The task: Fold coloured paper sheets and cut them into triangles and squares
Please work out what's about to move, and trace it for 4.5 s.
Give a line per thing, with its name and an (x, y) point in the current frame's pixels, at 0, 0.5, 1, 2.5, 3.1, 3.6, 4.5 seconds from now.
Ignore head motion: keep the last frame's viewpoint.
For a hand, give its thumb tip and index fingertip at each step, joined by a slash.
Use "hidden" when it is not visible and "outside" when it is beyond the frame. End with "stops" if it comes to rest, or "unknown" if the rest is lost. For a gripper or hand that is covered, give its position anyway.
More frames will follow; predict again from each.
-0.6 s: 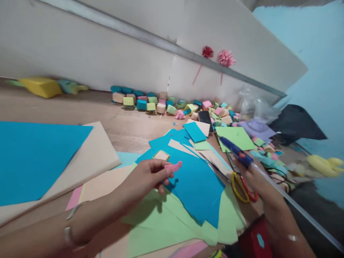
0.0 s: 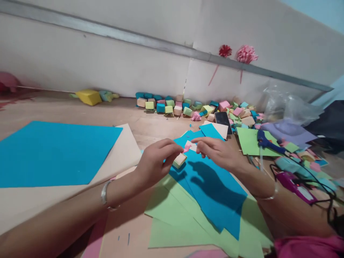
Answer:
small pale green paper box: (179, 161) (179, 161) (179, 161) (179, 162) (179, 159) (177, 150) (168, 139)
small pink paper strip: (188, 146) (182, 153) (182, 154) (179, 155) (179, 157) (176, 154) hidden
left hand: (179, 152)/(185, 153) (177, 155)/(179, 159) (177, 158)/(179, 161) (177, 160)/(179, 165) (184, 170)/(175, 150) (175, 157)/(178, 148) (167, 144)/(167, 131)
right hand: (197, 143)/(192, 149) (183, 150)/(182, 148) (182, 153)/(180, 151) (182, 154)/(180, 152) (185, 144)/(182, 147) (179, 152)/(175, 143) (171, 146)/(169, 135)

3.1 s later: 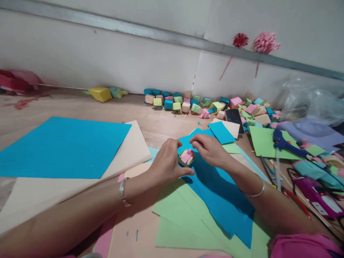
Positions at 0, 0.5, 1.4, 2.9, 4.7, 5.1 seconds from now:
small pale green paper box: (187, 158) (185, 148) (176, 137) (175, 141) (157, 107) (160, 111)
left hand: (191, 170)/(182, 148) (182, 155)/(186, 146) (174, 141)/(174, 128) (172, 147)/(174, 132) (180, 151)/(176, 151) (180, 151)/(176, 151)
right hand: (193, 142)/(190, 146) (186, 150)/(183, 141) (178, 144)/(177, 132) (178, 143)/(177, 132) (161, 109)/(162, 104) (161, 111)/(164, 106)

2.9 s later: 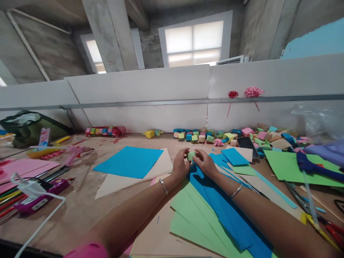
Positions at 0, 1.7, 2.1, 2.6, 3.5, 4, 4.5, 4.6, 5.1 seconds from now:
small pale green paper box: (191, 156) (182, 138) (184, 140) stops
bright blue paper sheet: (226, 204) (226, 204) (226, 204) (226, 204) (226, 204) (226, 204) (231, 193) (234, 195) (235, 201)
left hand: (189, 161)/(190, 149) (196, 167)/(194, 168) (196, 167)/(194, 168) (197, 167)/(194, 168) (198, 166)/(198, 164) (200, 168)/(201, 167) (198, 168)/(200, 165) stops
right hand: (194, 158)/(193, 150) (185, 139)/(186, 136) (184, 140)/(187, 137) (184, 139)/(185, 136) (226, 210)/(218, 189) (239, 256)/(227, 235) (257, 240)/(251, 245) (256, 249)/(247, 249) outside

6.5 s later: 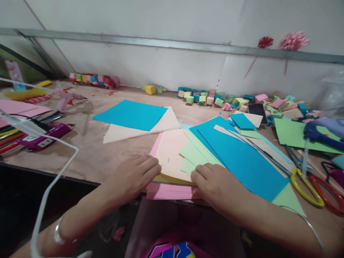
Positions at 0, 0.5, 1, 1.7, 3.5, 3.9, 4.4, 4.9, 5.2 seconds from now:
light blue paper sheet: hidden hidden hidden hidden (211, 134) (202, 141) (203, 137) (206, 136) (198, 156)
light blue paper sheet stack: hidden hidden hidden hidden (208, 137) (201, 144) (208, 118) stops
peach paper sheet: (173, 156) (184, 145) (180, 142) (174, 136) (164, 165) stops
pale yellow paper sheet: (172, 179) (183, 155) (192, 149) (176, 151) hidden hidden (165, 170) stops
light green paper sheets: (199, 153) (234, 189) (237, 188) (194, 143) (216, 180) stops
left hand: (154, 174)/(158, 175) (151, 164)/(153, 152) (159, 178)/(161, 174) (165, 156)/(166, 157) (151, 198)/(156, 193) (175, 153)/(180, 148) (191, 162)/(201, 145) (194, 141)/(185, 147) (198, 132)/(194, 141)
right hand: (197, 187)/(197, 185) (196, 158)/(201, 166) (198, 155)/(199, 161) (187, 172)/(188, 169) (230, 121)/(235, 123) (226, 138)/(226, 129) (227, 139)/(219, 132) (219, 147)/(213, 140) (228, 173)/(220, 173)

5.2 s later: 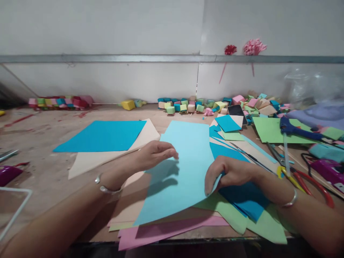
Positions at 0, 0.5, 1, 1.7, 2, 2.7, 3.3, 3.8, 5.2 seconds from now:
light blue paper sheet: (180, 179) (182, 186) (178, 200) (183, 187) (190, 158) (190, 161) (186, 197) (181, 177) (191, 162)
left hand: (177, 151)/(176, 160) (176, 165)/(172, 149) (174, 158)/(169, 148) (171, 156)/(168, 150) unknown
right hand: (214, 195)/(207, 195) (217, 177)/(214, 175) (218, 206)/(212, 198) (211, 170)/(209, 170) (212, 147)/(217, 150) (209, 154)/(204, 143) (209, 148)/(208, 148) (205, 244)/(179, 204) (197, 146)/(201, 150)

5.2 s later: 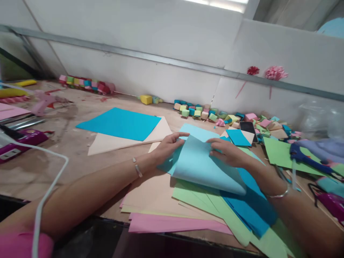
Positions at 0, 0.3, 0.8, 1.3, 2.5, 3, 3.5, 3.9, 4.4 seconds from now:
light blue paper sheet: (203, 165) (201, 166) (203, 170) (203, 172) (199, 155) (198, 155) (198, 160) (197, 159) (195, 160)
left hand: (187, 141)/(190, 136) (185, 138)/(186, 138) (186, 148)/(187, 141) (184, 147)/(187, 144) (178, 136)/(178, 138) (176, 135)/(176, 136) (175, 142)/(177, 143) (175, 144)/(180, 142) (204, 156)/(212, 154)
right hand: (211, 151)/(214, 155) (206, 155)/(207, 155) (206, 153)/(207, 151) (205, 155)/(206, 153) (218, 142)/(216, 141) (219, 141)/(218, 138) (218, 145)/(216, 145) (215, 146)/(212, 142) (214, 146)/(212, 140)

